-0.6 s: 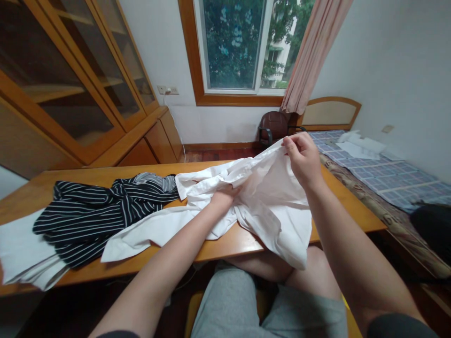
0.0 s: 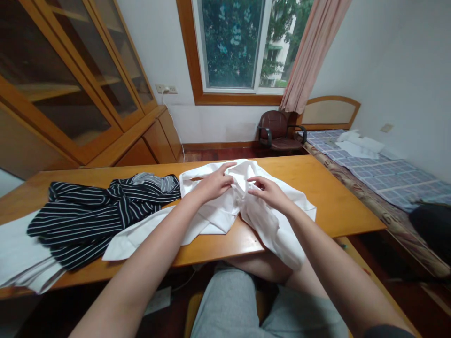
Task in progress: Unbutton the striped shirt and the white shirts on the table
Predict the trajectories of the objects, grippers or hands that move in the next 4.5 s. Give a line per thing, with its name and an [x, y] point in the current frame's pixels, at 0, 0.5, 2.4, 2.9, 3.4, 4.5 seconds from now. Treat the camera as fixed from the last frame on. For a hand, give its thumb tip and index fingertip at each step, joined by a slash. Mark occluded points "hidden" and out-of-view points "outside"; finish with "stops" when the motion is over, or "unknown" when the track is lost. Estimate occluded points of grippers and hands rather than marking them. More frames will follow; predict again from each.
crumpled white shirt: [238, 199] [236, 204] [91, 202] hidden hidden [173, 207]
black striped shirt: [97, 215] [97, 215] [97, 215] hidden hidden [160, 192]
stack of folded white shirts: [21, 255] [21, 255] [21, 255] [21, 255] [21, 255] [49, 236]
left hand: [230, 186]/[232, 187] [233, 194]/[235, 195] [92, 174]/[71, 162] unknown
right hand: [249, 190]/[249, 182] [272, 176]/[272, 173] [235, 221]/[232, 216] [232, 225]/[229, 224] [222, 226]/[226, 203] [189, 222]/[191, 198]

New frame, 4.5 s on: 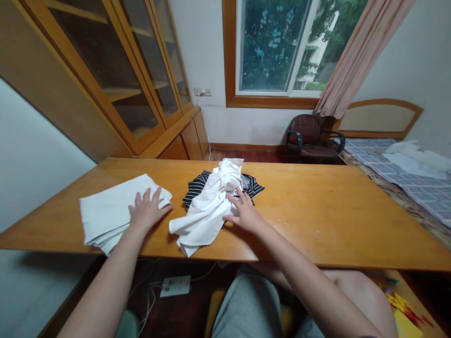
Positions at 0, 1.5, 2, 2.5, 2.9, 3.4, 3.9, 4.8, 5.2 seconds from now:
crumpled white shirt: [214, 202] [147, 205] [157, 205] stops
black striped shirt: [201, 186] [193, 188] [211, 187] stops
stack of folded white shirts: [120, 210] hidden [253, 187] [271, 204] [273, 205] [303, 205] [322, 210] [330, 209] [330, 209]
white button-up shirt: hidden hidden hidden hidden hidden hidden hidden [272, 197] [241, 210]
right hand: [225, 218]/[227, 195] [184, 230]/[183, 212] [270, 241]/[262, 241] [302, 226]/[298, 217] [294, 224]/[296, 212] [324, 211]/[327, 200] [303, 221]/[301, 214] [312, 178]/[300, 179] [268, 211]/[265, 204]

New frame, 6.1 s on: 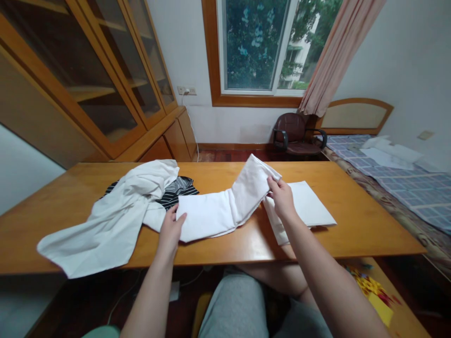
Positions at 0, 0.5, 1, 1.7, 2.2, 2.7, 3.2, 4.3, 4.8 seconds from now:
stack of folded white shirts: [303, 207] [302, 206] [317, 201] stops
white button-up shirt: [229, 207] [215, 211] [218, 210] [218, 207] [216, 219] [223, 217] stops
left hand: [187, 212]/[180, 204] [196, 220]/[199, 215] [217, 228]/[219, 220] [198, 178]/[199, 182] [187, 178]/[189, 178] [203, 204]/[208, 195] [171, 196]/[171, 184] [203, 225]/[202, 225] [167, 198]/[164, 200]
right hand: [269, 178]/[265, 182] [274, 216]/[265, 199] [292, 211]/[290, 199] [236, 240]/[236, 231] [258, 231]/[261, 228] [248, 230]/[246, 230] [284, 219]/[279, 220] [258, 202]/[263, 193] [255, 211]/[254, 206]

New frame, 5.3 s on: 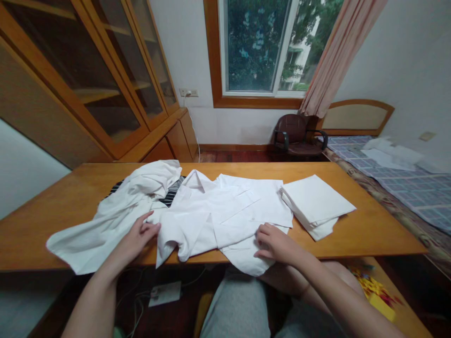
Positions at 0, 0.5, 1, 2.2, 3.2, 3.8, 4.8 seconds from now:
left hand: [161, 223]/[154, 213] [176, 244]/[165, 220] [139, 252]/[150, 227] [179, 175]/[182, 173] [185, 207]/[187, 200] [183, 209]/[186, 205] [181, 202]/[186, 196]
right hand: [256, 255]/[259, 245] [267, 255]/[267, 257] [296, 238]/[299, 241] [244, 207]/[243, 197] [255, 193]/[252, 197] [267, 201]/[265, 192] [223, 236]/[217, 231]

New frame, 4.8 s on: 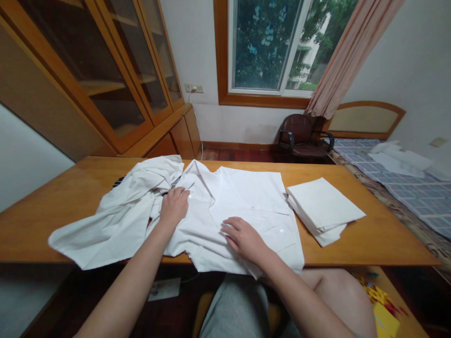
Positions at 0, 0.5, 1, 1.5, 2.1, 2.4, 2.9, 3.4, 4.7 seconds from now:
white button-up shirt: [233, 218] [234, 220] [236, 223] [239, 224] [239, 223] [238, 223] [238, 224] [244, 224] [249, 222]
left hand: [185, 200]/[190, 193] [172, 194]/[172, 194] [175, 213]/[180, 207] [176, 218]/[180, 207] [185, 215]/[181, 209] [183, 212]/[185, 204] [181, 206]/[178, 199] [200, 206]/[197, 198] [212, 215]/[214, 216]
right hand: [228, 237]/[221, 231] [237, 245]/[229, 234] [254, 248]/[244, 234] [261, 247]/[251, 234] [239, 234]/[233, 233] [227, 232]/[221, 231] [227, 227]/[221, 225] [203, 213]/[201, 209] [218, 211]/[217, 214]

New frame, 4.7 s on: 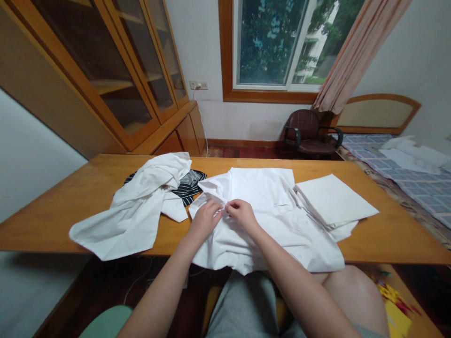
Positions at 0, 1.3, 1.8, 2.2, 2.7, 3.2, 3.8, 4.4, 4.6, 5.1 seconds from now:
left hand: [220, 210]/[223, 212] [205, 206]/[211, 200] [205, 203]/[204, 193] [200, 187]/[193, 182] [212, 189]/[205, 184] [223, 202]/[221, 204] [224, 203]/[224, 201] [226, 204]/[227, 206] [226, 201]/[226, 201] [225, 199]/[225, 200]
right hand: [227, 207]/[225, 209] [229, 218]/[230, 202] [245, 206]/[241, 204] [224, 207]/[222, 205] [219, 199]/[217, 201] [227, 198]/[228, 197] [228, 198]/[228, 199] [230, 191]/[232, 199] [228, 193]/[232, 201] [229, 195]/[233, 199]

